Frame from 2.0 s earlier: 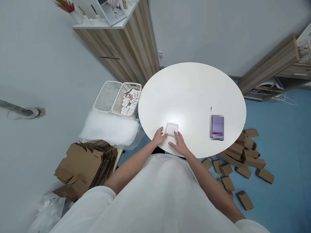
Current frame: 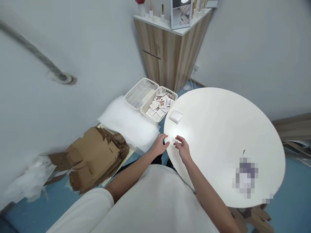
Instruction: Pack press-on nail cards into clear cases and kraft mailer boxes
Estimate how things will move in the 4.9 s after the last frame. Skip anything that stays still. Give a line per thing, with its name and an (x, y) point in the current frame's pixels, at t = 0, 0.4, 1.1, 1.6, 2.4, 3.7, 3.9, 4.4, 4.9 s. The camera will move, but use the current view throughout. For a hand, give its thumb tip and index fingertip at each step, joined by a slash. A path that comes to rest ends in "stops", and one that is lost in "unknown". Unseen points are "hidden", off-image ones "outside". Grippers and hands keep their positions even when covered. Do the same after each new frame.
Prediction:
brown kraft mailer box: (90, 155) (90, 155) (90, 155) (93, 157) (93, 156) (87, 157) (89, 155) (125, 140) (184, 149)
left hand: (168, 142)/(168, 136) (154, 152)/(154, 146) (101, 169)/(103, 164) (101, 180)/(99, 172) (102, 175)/(102, 169) (86, 178)/(85, 170) (81, 176)/(72, 167) (111, 155)/(109, 152) (161, 150)/(162, 148)
right hand: (176, 142)/(176, 136) (162, 152)/(161, 147) (116, 161)/(112, 155) (113, 155)/(113, 152) (108, 147)/(111, 142) (102, 153)/(106, 141) (103, 152)/(108, 140) (139, 154)/(143, 149) (204, 169)/(205, 162)

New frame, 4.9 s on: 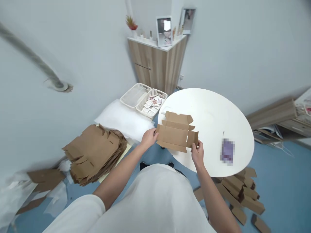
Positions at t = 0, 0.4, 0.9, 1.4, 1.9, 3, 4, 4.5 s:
brown kraft mailer box: (176, 133) (194, 140) (196, 139) (196, 137) (198, 136) (191, 139) (186, 140) (187, 139)
left hand: (157, 134)/(158, 134) (175, 138)/(177, 137) (176, 135)/(177, 132) (181, 154)/(186, 145) (186, 152)/(192, 143) (179, 148)/(189, 137) (170, 135)/(172, 131) (172, 135)/(175, 134)
right hand: (193, 145)/(194, 141) (205, 156)/(204, 152) (206, 157)/(206, 154) (206, 155)/(212, 152) (211, 137)/(213, 136) (188, 157)/(194, 143) (182, 151)/(192, 143) (179, 150)/(190, 141)

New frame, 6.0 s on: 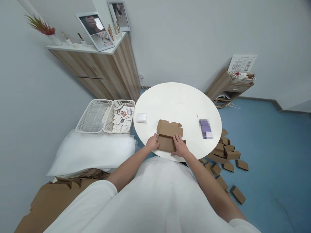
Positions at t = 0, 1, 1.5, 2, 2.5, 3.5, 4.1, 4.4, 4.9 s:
small white foam-wrapped case: (142, 118) (142, 118) (142, 118) (142, 118) (142, 118) (142, 118) (142, 118) (143, 121) (153, 127)
brown kraft mailer box: (169, 137) (172, 136) (177, 138) (177, 134) (179, 127) (180, 124) stops
left hand: (159, 145)/(158, 137) (163, 151)/(165, 133) (170, 154)/(169, 136) (174, 150)/(169, 132) (174, 142)/(171, 130) (151, 131)/(146, 124) (143, 123)/(139, 118) (141, 125)/(139, 123) (149, 130)/(149, 127)
right hand: (172, 155)/(173, 136) (190, 145)/(188, 143) (186, 146)/(188, 146) (186, 141)/(188, 141) (186, 138)/(188, 133) (178, 129)/(178, 126) (144, 121)/(147, 118) (145, 124)/(147, 122) (157, 132)/(158, 128)

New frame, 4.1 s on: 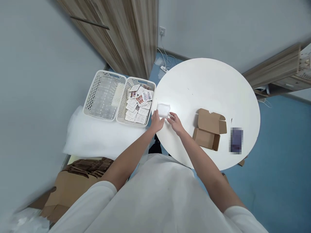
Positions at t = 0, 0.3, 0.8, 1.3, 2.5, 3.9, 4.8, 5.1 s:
small white foam-wrapped case: (164, 111) (164, 115) (178, 129) (214, 142) (213, 144) (221, 151) stops
left hand: (164, 119)/(158, 110) (160, 120)/(158, 115) (172, 131)/(170, 126) (201, 140)/(200, 133) (198, 145)/(200, 141) (194, 148)/(192, 136) (196, 122)/(191, 122) (198, 123)/(194, 122)
right hand: (167, 119)/(169, 113) (168, 122)/(169, 118) (181, 137)/(182, 132) (210, 149)/(211, 143) (204, 148)/(203, 141) (213, 147)/(212, 143) (230, 130)/(216, 130) (232, 129)/(219, 126)

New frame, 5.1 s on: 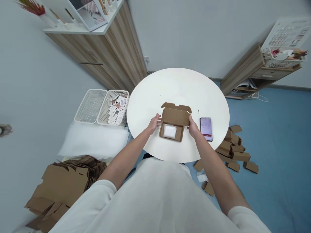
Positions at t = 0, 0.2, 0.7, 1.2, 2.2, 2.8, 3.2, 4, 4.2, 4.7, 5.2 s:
brown kraft mailer box: (173, 124) (173, 123) (174, 126) (174, 132) (172, 135) (169, 136) (160, 136) (162, 131) (162, 131) (163, 134) (164, 138)
left hand: (157, 113)/(161, 116) (159, 114)/(163, 116) (154, 116)/(161, 117) (164, 130)/(162, 126) (163, 140)/(163, 134) (159, 150)/(160, 135) (151, 141)/(152, 132) (152, 128)/(154, 123) (153, 129)/(154, 123) (153, 129)/(156, 125) (153, 135)/(155, 130)
right hand: (191, 115)/(184, 117) (188, 115)/(182, 118) (198, 122)/(185, 121) (190, 131)/(187, 128) (179, 146)/(181, 139) (177, 153)/(179, 140) (170, 147)/(172, 138) (174, 128)/(172, 132) (174, 129)/(172, 130) (175, 136)/(174, 133) (175, 144)/(176, 138)

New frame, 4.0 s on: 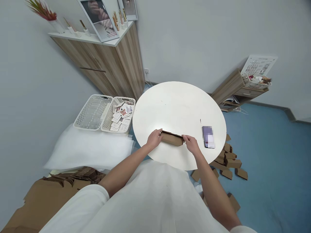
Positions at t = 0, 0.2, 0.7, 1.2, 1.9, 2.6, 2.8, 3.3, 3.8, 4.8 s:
brown kraft mailer box: (172, 138) (172, 139) (173, 141) (173, 145) (176, 151) (179, 154) (198, 159) (250, 184) (273, 172) hidden
left hand: (162, 136)/(163, 130) (162, 136)/(163, 131) (163, 136)/(164, 133) (163, 142)/(163, 138) (170, 154)/(165, 145) (174, 149)/(169, 143) (193, 152)/(185, 147) (251, 178)/(239, 168) (259, 180)/(250, 168) (178, 164)/(175, 159)
right hand: (184, 135)/(181, 140) (184, 136)/(181, 137) (185, 143)/(183, 140) (184, 151)/(184, 145) (182, 157)/(186, 154) (186, 158)/(187, 152) (208, 161)/(209, 155) (257, 192)/(254, 188) (266, 193)/(271, 193) (197, 168)/(194, 160)

